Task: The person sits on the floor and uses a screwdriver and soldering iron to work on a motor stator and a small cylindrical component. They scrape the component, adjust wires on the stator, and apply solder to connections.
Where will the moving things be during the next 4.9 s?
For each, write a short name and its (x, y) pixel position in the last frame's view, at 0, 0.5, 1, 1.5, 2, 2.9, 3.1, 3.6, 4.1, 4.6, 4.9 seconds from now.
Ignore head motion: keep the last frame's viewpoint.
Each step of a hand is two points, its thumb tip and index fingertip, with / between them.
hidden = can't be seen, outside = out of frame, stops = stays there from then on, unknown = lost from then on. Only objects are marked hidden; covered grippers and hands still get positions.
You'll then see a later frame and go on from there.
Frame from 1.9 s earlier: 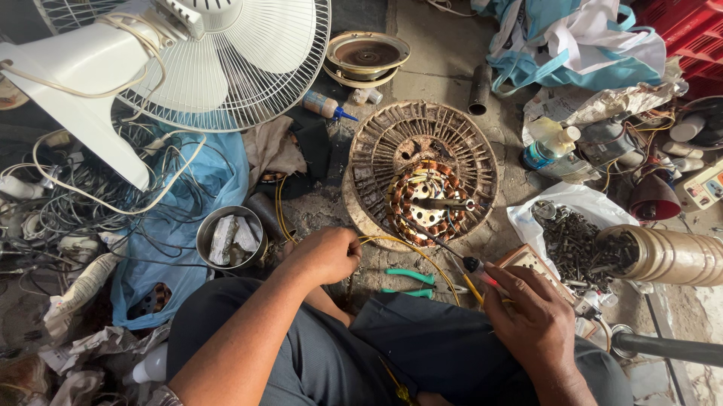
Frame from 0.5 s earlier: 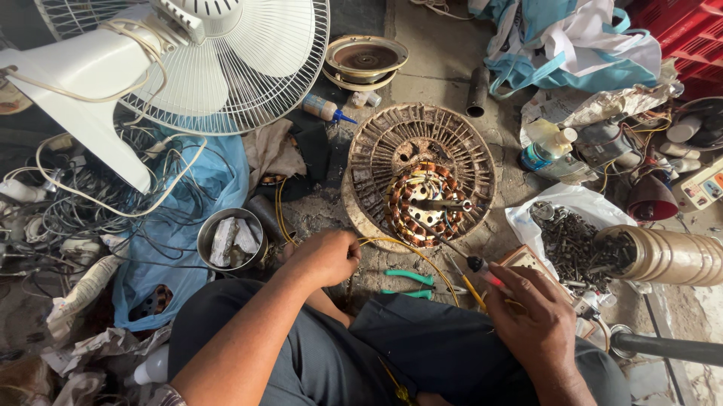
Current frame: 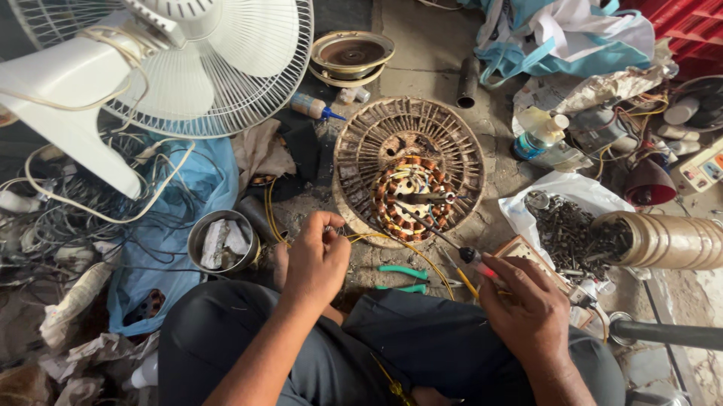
coil of solder wire: (334, 231) (361, 240) (362, 231) (365, 229) (361, 227) (370, 233) (364, 234) hidden hidden hidden hidden
left hand: (340, 239)/(338, 222) (379, 242)/(365, 240) (380, 224)/(373, 230) (384, 228)/(373, 230) (374, 225)/(369, 219) (393, 228)/(388, 222) (387, 224)/(383, 223) (370, 222)/(371, 199) (393, 232)/(357, 221) (382, 224)/(369, 223) (377, 223)/(373, 232)

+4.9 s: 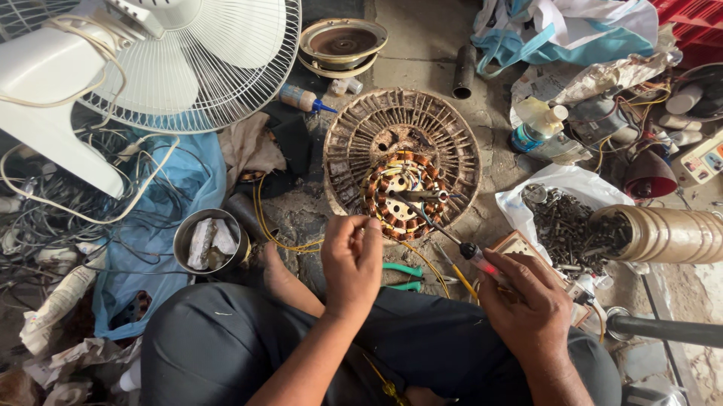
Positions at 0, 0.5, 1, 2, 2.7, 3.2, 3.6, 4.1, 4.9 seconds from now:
soldering iron with red and white handle: (468, 250) (470, 252) (463, 254) (453, 255) stops
coil of solder wire: hidden hidden (357, 225) (358, 225) (359, 216) (360, 209) (364, 216) (363, 216) (365, 221)
left hand: (377, 221)/(373, 229) (374, 231)/(365, 224) (369, 219)/(362, 219) (371, 218)/(364, 219) (336, 223)/(338, 193) (357, 211)/(352, 206) (363, 216)/(356, 215) (361, 216)/(356, 215) (367, 222)/(359, 220)
right hand: (485, 273)/(490, 251) (485, 275)/(490, 253) (481, 279)/(484, 255) (471, 279)/(471, 254) stops

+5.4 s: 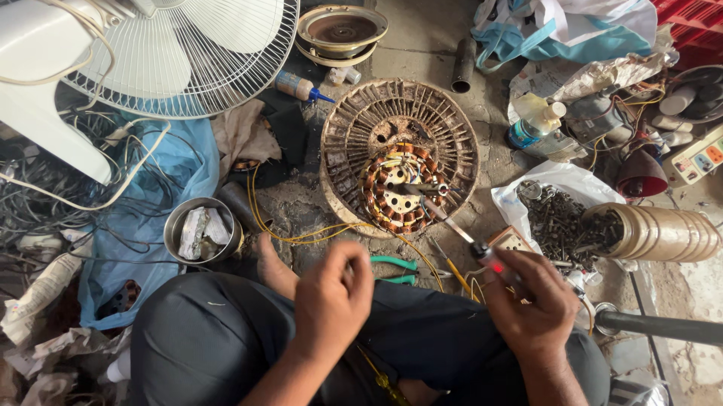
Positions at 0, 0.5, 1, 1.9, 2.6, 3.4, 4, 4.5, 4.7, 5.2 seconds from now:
soldering iron with red and white handle: (478, 249) (542, 234) (537, 234) (474, 254) (454, 250) (453, 246) (460, 243) (465, 242) (462, 242) (458, 243)
yellow screwdriver: (380, 378) (380, 378) (380, 378) (319, 226) (336, 232) (336, 232) (321, 227) (362, 230) stops
coil of solder wire: (371, 256) (383, 298) (395, 340) stops
left hand: (365, 259)/(360, 256) (380, 321)/(377, 316) (391, 402)/(393, 395) (317, 240)/(322, 222) (322, 244)/(330, 231) (320, 244)/(326, 231) (345, 239)/(328, 228) (371, 237)/(369, 214) (369, 238)/(368, 214) (364, 240)/(362, 213)
right hand: (492, 269)/(503, 248) (544, 262)/(557, 245) (539, 264)/(551, 246) (492, 277)/(498, 253) (471, 271)/(475, 249) (470, 266)/(475, 246) (477, 265)/(483, 243) (481, 265)/(489, 243) (480, 266)/(488, 243) (477, 268)/(481, 244)

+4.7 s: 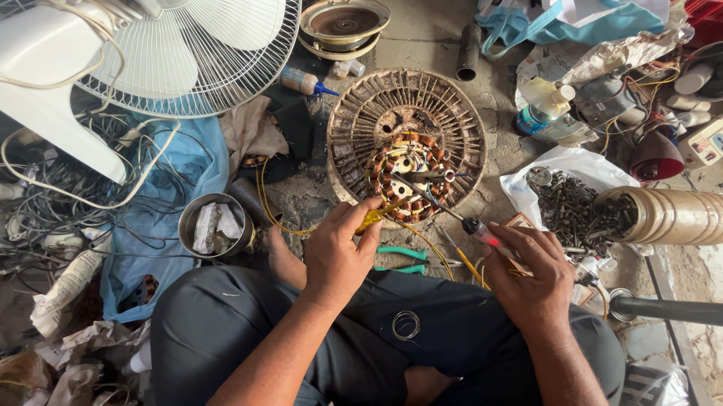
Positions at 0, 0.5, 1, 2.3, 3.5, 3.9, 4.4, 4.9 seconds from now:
yellow screwdriver: (372, 218) (369, 221) (345, 228) stops
left hand: (379, 222)/(377, 199) (374, 225)/(371, 197) (347, 240)/(336, 228) (351, 241)/(341, 232) stops
right hand: (489, 249)/(496, 226) (486, 250)/(490, 227) (483, 245)/(487, 223) (482, 245)/(480, 221) stops

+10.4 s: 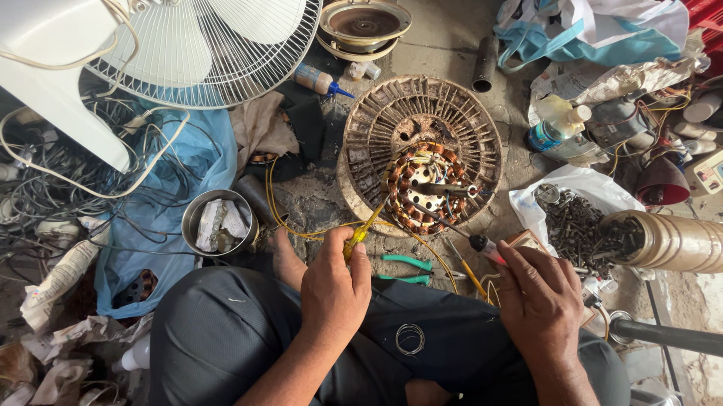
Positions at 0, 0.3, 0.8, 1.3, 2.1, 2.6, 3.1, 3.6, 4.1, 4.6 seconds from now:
soldering iron with red and white handle: (478, 242) (475, 241) (474, 241) (473, 242) (486, 239) (474, 242) (476, 240) (492, 248) (555, 271) (571, 265)
left hand: (362, 246)/(353, 233) (362, 246)/(353, 233) (363, 247)/(355, 235) (363, 246)/(356, 235) (363, 245)/(355, 235) (362, 243)/(354, 235) (362, 244)/(354, 235) (356, 243)/(344, 225) (381, 234)/(370, 225) (388, 218)/(381, 215)
right hand: (501, 268)/(503, 245) (500, 268)/(498, 241) (499, 267)/(497, 242) (506, 278)/(494, 243) (510, 267)/(509, 242) (503, 270)/(500, 247) (501, 269)/(503, 247) (517, 274)/(523, 253) (558, 303)/(574, 282) (570, 302)/(583, 280)

